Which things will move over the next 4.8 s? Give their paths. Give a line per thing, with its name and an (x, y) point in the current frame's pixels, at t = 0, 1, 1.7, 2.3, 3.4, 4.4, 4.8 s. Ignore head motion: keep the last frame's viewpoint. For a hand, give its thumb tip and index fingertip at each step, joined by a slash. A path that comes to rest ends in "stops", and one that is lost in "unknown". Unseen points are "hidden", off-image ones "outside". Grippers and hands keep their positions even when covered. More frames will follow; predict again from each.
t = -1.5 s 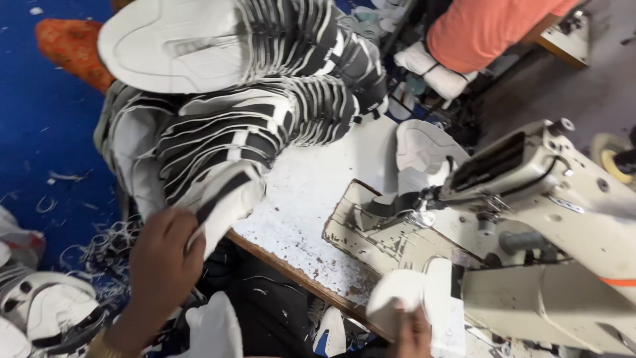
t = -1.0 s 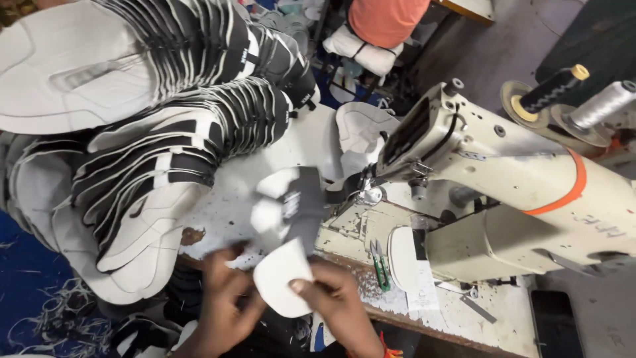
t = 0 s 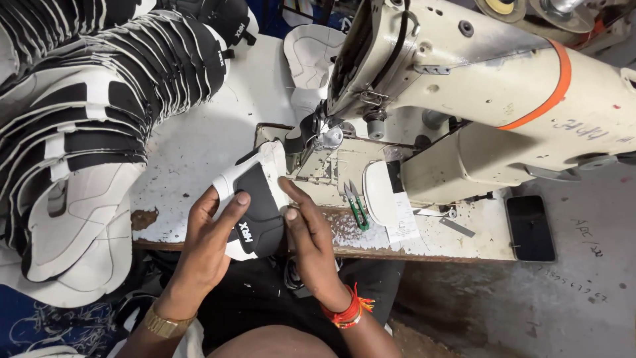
black and white shoe upper: (255, 204) (300, 183) (292, 157) (297, 139) (278, 175) (301, 128) (304, 114)
left hand: (243, 199)/(252, 178) (310, 161)/(309, 148) (305, 132)/(306, 124) (306, 118)/(309, 106) (293, 202)/(292, 171) (311, 117)/(306, 93) (326, 108)/(328, 45)
right hand: (288, 214)/(285, 188) (314, 212)/(328, 173) (299, 178)/(318, 154) (363, 117)/(363, 115) (297, 232)/(303, 222) (315, 164)/(320, 162) (367, 196)/(376, 187)

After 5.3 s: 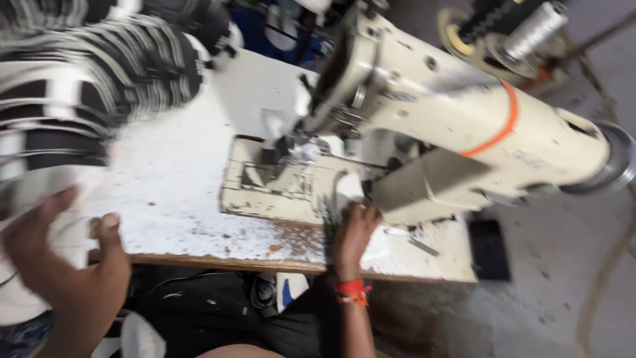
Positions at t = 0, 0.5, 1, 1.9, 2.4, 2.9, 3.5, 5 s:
black and white shoe upper: (48, 189) (36, 214) (94, 260) (198, 222) (206, 223) (218, 219) (284, 185) (269, 169)
white heel stiffener piece: (349, 191) (352, 203) (377, 212) (215, 288) (231, 200) hidden hidden hidden
left hand: (112, 229)/(64, 216) outside (20, 268)/(14, 267) (180, 216)/(198, 206) (187, 218)/(204, 198) (204, 207)/(221, 192) (294, 170)/(292, 171) (265, 175)/(253, 154)
right hand: (347, 216)/(350, 207) (348, 211)/(367, 197) (382, 214)/(384, 206) (253, 292)/(238, 284) (238, 228)/(240, 195) (220, 251)/(240, 195) (298, 210)/(309, 174) (310, 198)/(306, 192)

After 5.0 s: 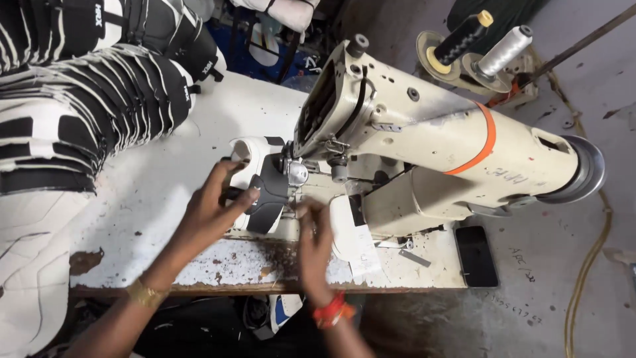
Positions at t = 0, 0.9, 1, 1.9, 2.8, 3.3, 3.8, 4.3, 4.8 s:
black and white shoe upper: (260, 184) (259, 192) (256, 184) (272, 131) (256, 142) stops
black and white shoe upper: (38, 227) (38, 227) (38, 227) (38, 227) outside outside (121, 269) (160, 243) (199, 246)
white heel stiffener piece: (343, 225) (343, 225) (343, 225) (334, 206) (325, 202) (322, 197) (257, 282) (156, 319) (237, 224)
left hand: (256, 190)/(243, 170) (264, 211)/(265, 178) (265, 199)/(262, 164) (289, 141)/(288, 87) outside outside (69, 292)/(64, 269) (132, 280)/(131, 256) (178, 245)/(196, 229)
right hand: (304, 210)/(300, 203) (256, 250)/(264, 240) (260, 238)/(268, 225) (331, 216)/(336, 209) (323, 216)/(341, 200) (333, 219)/(338, 212) (263, 291)/(260, 277) (199, 305)/(191, 301) (245, 238)/(264, 200)

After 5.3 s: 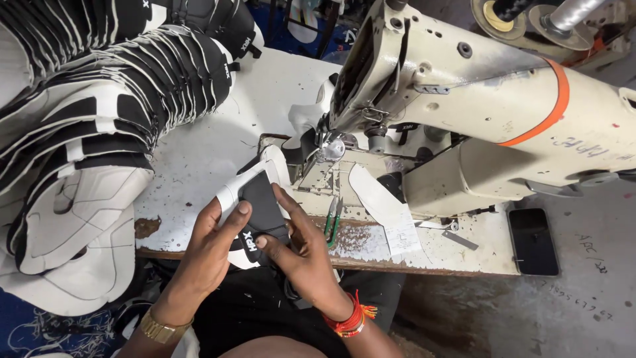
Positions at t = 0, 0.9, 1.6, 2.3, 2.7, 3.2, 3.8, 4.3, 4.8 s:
black and white shoe upper: (253, 211) (305, 186) (299, 158) (300, 160) (288, 185) (289, 179) (298, 140) (317, 122) (298, 141)
left hand: (243, 205)/(256, 189) (319, 162)/(321, 146) (316, 133)/(319, 127) (305, 155)/(291, 145) (301, 204)/(287, 157) (293, 198)/(287, 162) (307, 138)/(294, 112) (338, 118)/(346, 62) (178, 172)/(149, 159)
right hand: (261, 243)/(275, 189) (319, 208)/(331, 170) (358, 165)/(380, 141) (365, 171)/(368, 164) (311, 240)/(314, 233) (287, 240)/(298, 228) (310, 181)/(319, 168) (362, 202)/(369, 188) (369, 207)/(384, 193)

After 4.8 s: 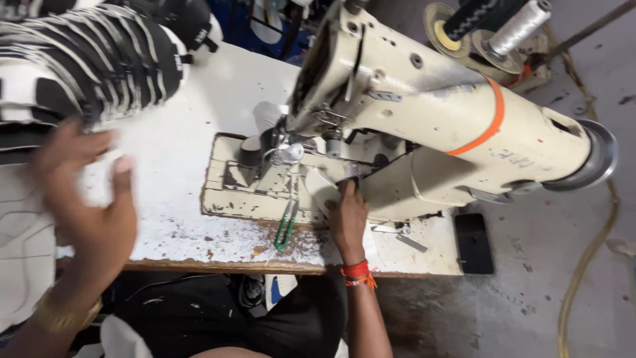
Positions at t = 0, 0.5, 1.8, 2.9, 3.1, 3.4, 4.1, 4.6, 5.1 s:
black and white shoe upper: (22, 199) outside (168, 220) (169, 218) (200, 223) (201, 218) (216, 224) (274, 188) (263, 160)
white heel stiffener piece: (322, 189) (308, 210) (324, 198) (224, 260) (265, 206) (233, 189) hidden hidden hidden
left hand: (128, 161)/(94, 145) outside (109, 252)/(87, 259) (132, 218)/(140, 194) (179, 213)/(187, 193) (189, 208)/(201, 186) (197, 198)/(220, 181) (276, 171)/(277, 156) (276, 142)/(268, 140)
right hand: (329, 202)/(343, 188) (313, 225)/(318, 216) (326, 212)/(333, 214) (247, 269)/(243, 266) (271, 217)/(281, 190) (243, 224)/(245, 188) (221, 249)/(238, 198) (283, 222)/(293, 185) (265, 197)/(288, 163)

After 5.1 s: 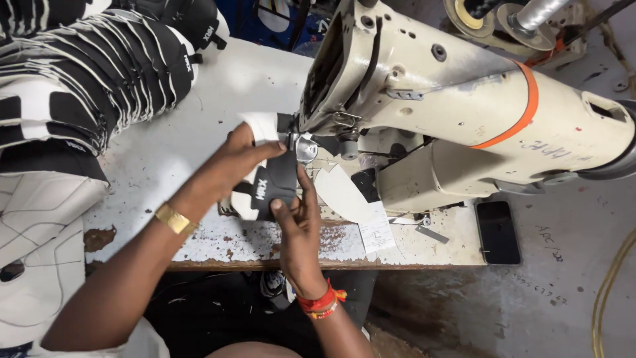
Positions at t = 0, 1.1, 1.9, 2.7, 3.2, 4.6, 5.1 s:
black and white shoe upper: (262, 169) (256, 166) (244, 197) (248, 143) (280, 113) (244, 151) (244, 151)
black and white shoe upper: (45, 199) (45, 199) (45, 199) (45, 199) (45, 199) (178, 277) (180, 243)
white heel stiffener piece: (348, 193) (348, 193) (348, 193) (348, 193) (327, 189) (197, 257) (194, 316)
left hand: (282, 146)/(275, 144) (262, 153)/(260, 155) (252, 212)/(241, 162) (267, 135)/(251, 98) (311, 112)/(305, 57) (187, 313)/(182, 312) (171, 242)/(190, 228)
right hand: (273, 204)/(295, 167) (341, 156)/(362, 144) (262, 255)/(272, 236) (272, 185)/(280, 170) (327, 200)/(338, 181) (224, 233)/(214, 226) (228, 310)/(224, 302)

